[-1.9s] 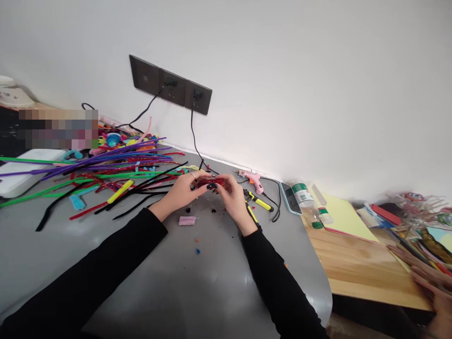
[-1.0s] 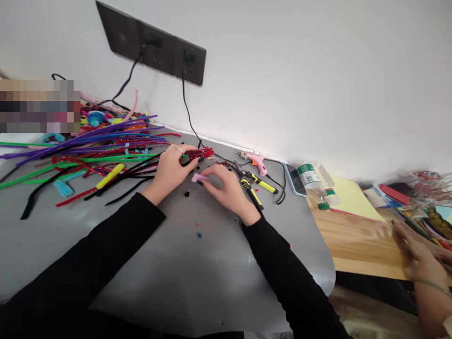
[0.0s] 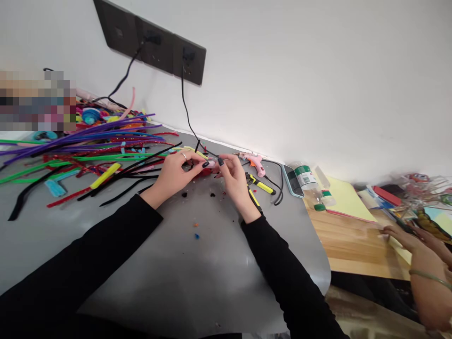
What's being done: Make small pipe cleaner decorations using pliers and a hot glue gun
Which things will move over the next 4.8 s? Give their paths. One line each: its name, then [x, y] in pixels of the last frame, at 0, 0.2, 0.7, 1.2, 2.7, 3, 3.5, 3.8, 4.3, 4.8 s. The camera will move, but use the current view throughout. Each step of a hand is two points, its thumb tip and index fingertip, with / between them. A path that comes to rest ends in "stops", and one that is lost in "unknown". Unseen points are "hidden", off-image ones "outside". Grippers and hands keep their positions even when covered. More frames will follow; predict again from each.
small pink pipe cleaner piece: [211, 164] [206, 179] [200, 183] [206, 185] [205, 166] [210, 165] [211, 166] [212, 168] [210, 165] [209, 165]
pink hot glue gun: [255, 162] [255, 162] [255, 162] [255, 162] [252, 159] [260, 158] [248, 143] [242, 147] stops
left hand: [205, 163]/[205, 165] [206, 167]/[206, 167] [204, 171]/[206, 168] [208, 180]/[205, 179] [207, 159]/[207, 159] [209, 166]/[206, 160] [210, 170]/[208, 161] [210, 171]/[208, 162] [208, 166]/[206, 159] [207, 165]/[205, 158]
right hand: [219, 160]/[220, 159] [226, 159]/[228, 156] [223, 172]/[217, 172] [223, 168]/[224, 168] [251, 162]/[258, 161] [259, 163]/[266, 155] [249, 156]/[257, 145] [245, 158]/[251, 148] [248, 157]/[250, 146] [249, 157]/[250, 147]

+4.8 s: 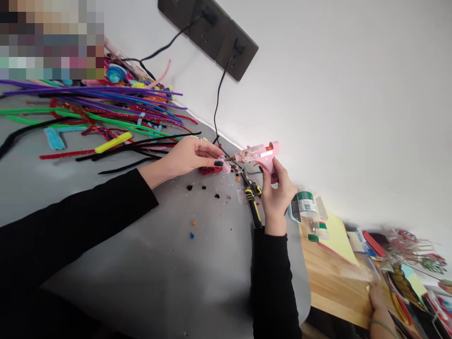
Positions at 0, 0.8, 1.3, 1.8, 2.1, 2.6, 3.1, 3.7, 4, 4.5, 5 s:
small pink pipe cleaner piece: [225, 165] [224, 165] [224, 164] [216, 138] [204, 121] [216, 149] [217, 149] [216, 150] [220, 163] [220, 167] [220, 168]
pink hot glue gun: [261, 155] [261, 155] [267, 153] [272, 170] [267, 177] [267, 182] stops
tiny black pipe cleaner bit: [204, 187] [204, 187] [204, 187] [204, 187] [204, 187] [204, 187] [205, 187] [212, 180] [230, 173] [236, 171] [236, 167]
left hand: [226, 166]/[222, 157] [225, 165]/[221, 157] [226, 165]/[221, 158] [214, 135]/[205, 129] [205, 123]/[196, 117] [220, 150]/[212, 143] [220, 151]/[214, 144] [219, 151]/[213, 144] [223, 161]/[220, 154] [224, 165]/[224, 161] [224, 166]/[224, 162]
right hand: [267, 169]/[270, 160] [266, 170]/[269, 159] [269, 168]/[274, 159] [269, 178]/[275, 176] [263, 181]/[267, 181] [222, 192]/[219, 192] [213, 187]/[206, 190] [219, 182]/[215, 184] [232, 173]/[232, 168] [240, 169]/[240, 163] [242, 172]/[242, 165]

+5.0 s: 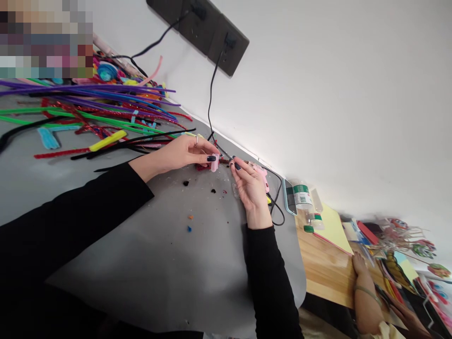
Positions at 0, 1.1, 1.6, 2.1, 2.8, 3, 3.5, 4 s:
tiny black pipe cleaner bit: [231, 162] [226, 163] [220, 165] [220, 165] [220, 161] [219, 158] [218, 154] [219, 159]
left hand: [218, 160]/[219, 157] [217, 169]/[217, 161] [218, 175]/[215, 165] [217, 176]/[216, 165] [219, 167]/[215, 159] [219, 166]/[215, 157] [218, 162]/[216, 155] [216, 166]/[215, 158]
right hand: [237, 166]/[237, 160] [231, 163]/[234, 164] [223, 162]/[226, 165] [224, 161]/[226, 166] [228, 164]/[222, 159] [228, 167]/[218, 160] [225, 169]/[215, 158] [224, 165]/[220, 161]

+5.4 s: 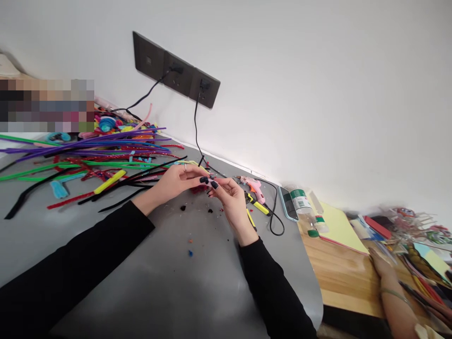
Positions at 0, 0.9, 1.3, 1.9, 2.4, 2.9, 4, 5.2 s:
shiny red pipe cleaner decoration: [200, 187] [200, 187] [200, 187] [200, 187] [200, 187] [200, 187] [202, 181] [207, 217]
short black and red pipe cleaner piece: hidden hidden hidden [219, 181] [219, 181] [219, 181] hidden [244, 209]
small pink pipe cleaner piece: [210, 180] [207, 182] [204, 173] [175, 150] [204, 186] [203, 200] stops
yellow and black pliers: [253, 204] [253, 204] [253, 204] [253, 204] [253, 204] [253, 204] [264, 161] [254, 158]
left hand: [208, 182]/[209, 178] [211, 180]/[207, 178] [204, 170]/[200, 167] [178, 143]/[166, 144] [210, 183]/[206, 178] [206, 194]/[208, 193] [202, 184]/[207, 177] [207, 223]/[211, 207]
right hand: [213, 183]/[214, 182] [209, 184]/[213, 187] [217, 183]/[218, 179] [257, 175]/[254, 173] [261, 174]/[263, 164] [257, 192]/[253, 183] [277, 156]/[277, 158] [247, 212]/[242, 201]

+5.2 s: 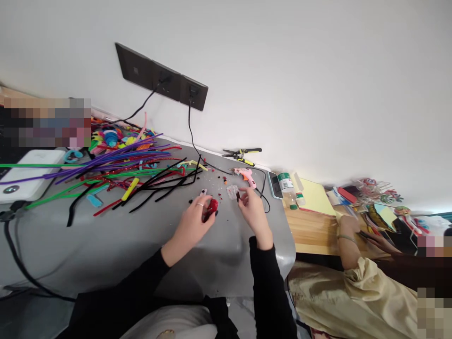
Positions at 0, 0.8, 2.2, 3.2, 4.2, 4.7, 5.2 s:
shiny red pipe cleaner decoration: [210, 207] [231, 198] stops
short black and red pipe cleaner piece: [238, 197] [242, 210] stops
bunch of colorful pipe cleaners: [120, 169] [120, 169] [137, 171] [253, 93] [166, 135] [74, 64] [148, 129]
pale yellow pipe cleaner: [193, 165] [193, 165] [193, 165] [193, 165] [193, 165] [193, 165] [185, 169]
long black pipe cleaner: hidden hidden hidden hidden [156, 192] [158, 194] [149, 199]
left hand: [211, 210]/[212, 198] [131, 184]/[125, 171] [24, 168]/[19, 151] [139, 159]/[145, 157] [190, 145]/[180, 130] [96, 52]/[76, 39] [169, 132]/[171, 127]
right hand: [240, 198]/[236, 189] [206, 200]/[201, 184] [173, 171]/[162, 159] [220, 119]/[223, 116] [159, 156]/[162, 134] [180, 160]/[186, 138] [176, 179]/[172, 181]

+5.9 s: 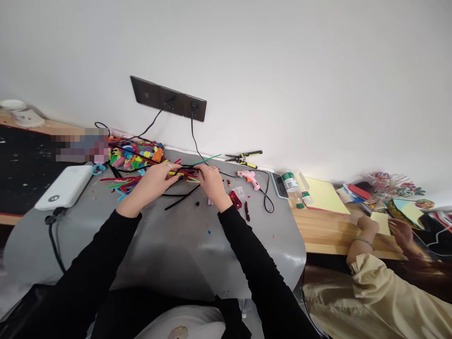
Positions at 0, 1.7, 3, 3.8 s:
bunch of colorful pipe cleaners: [152, 172] [155, 184] stops
pale yellow pipe cleaner: [192, 177] [200, 182] stops
long black pipe cleaner: [182, 197] [207, 203] [192, 214] [187, 212]
left hand: [180, 174]/[181, 169] [191, 199]/[188, 211] [193, 198]/[197, 199] [177, 188]/[182, 192]
right hand: [200, 170]/[193, 169] [205, 218]/[204, 220] [197, 228]/[193, 224] [203, 227]/[203, 213]

